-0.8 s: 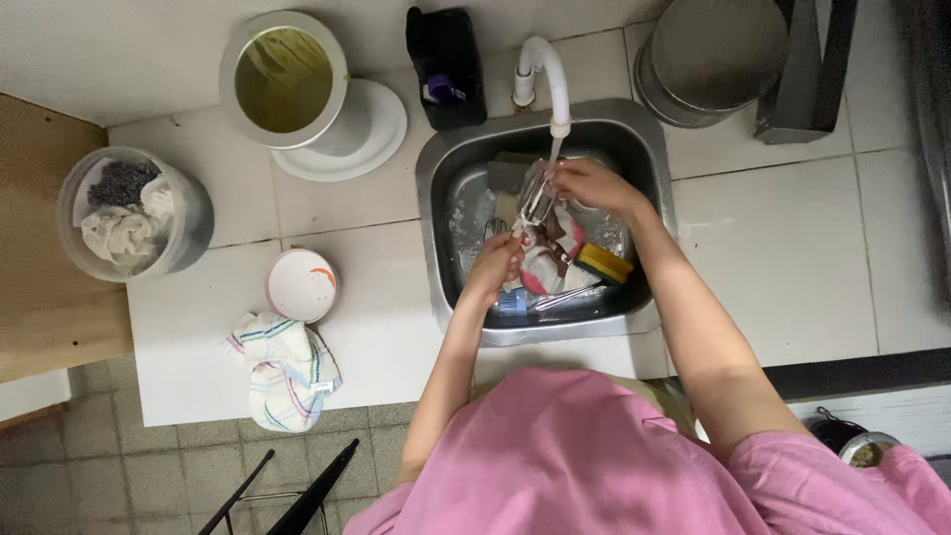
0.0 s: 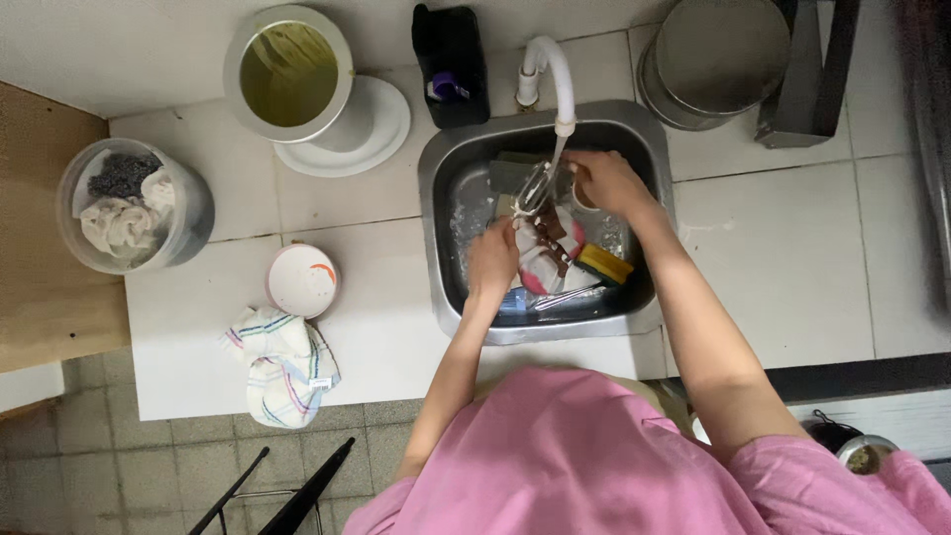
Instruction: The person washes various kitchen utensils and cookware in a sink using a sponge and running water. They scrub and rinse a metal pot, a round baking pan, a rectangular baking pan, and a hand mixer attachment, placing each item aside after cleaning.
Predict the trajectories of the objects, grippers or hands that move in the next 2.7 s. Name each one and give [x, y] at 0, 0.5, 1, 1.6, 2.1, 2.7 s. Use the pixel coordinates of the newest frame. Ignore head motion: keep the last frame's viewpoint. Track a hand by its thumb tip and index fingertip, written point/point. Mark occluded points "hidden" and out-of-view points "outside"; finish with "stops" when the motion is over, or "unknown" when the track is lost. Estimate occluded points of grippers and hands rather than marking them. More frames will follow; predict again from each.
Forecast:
right hand: [574, 174]/[559, 167] [547, 182]/[552, 181] [564, 176]/[551, 150] [551, 180]/[549, 175] [567, 188]/[547, 168] [553, 192]/[542, 185]

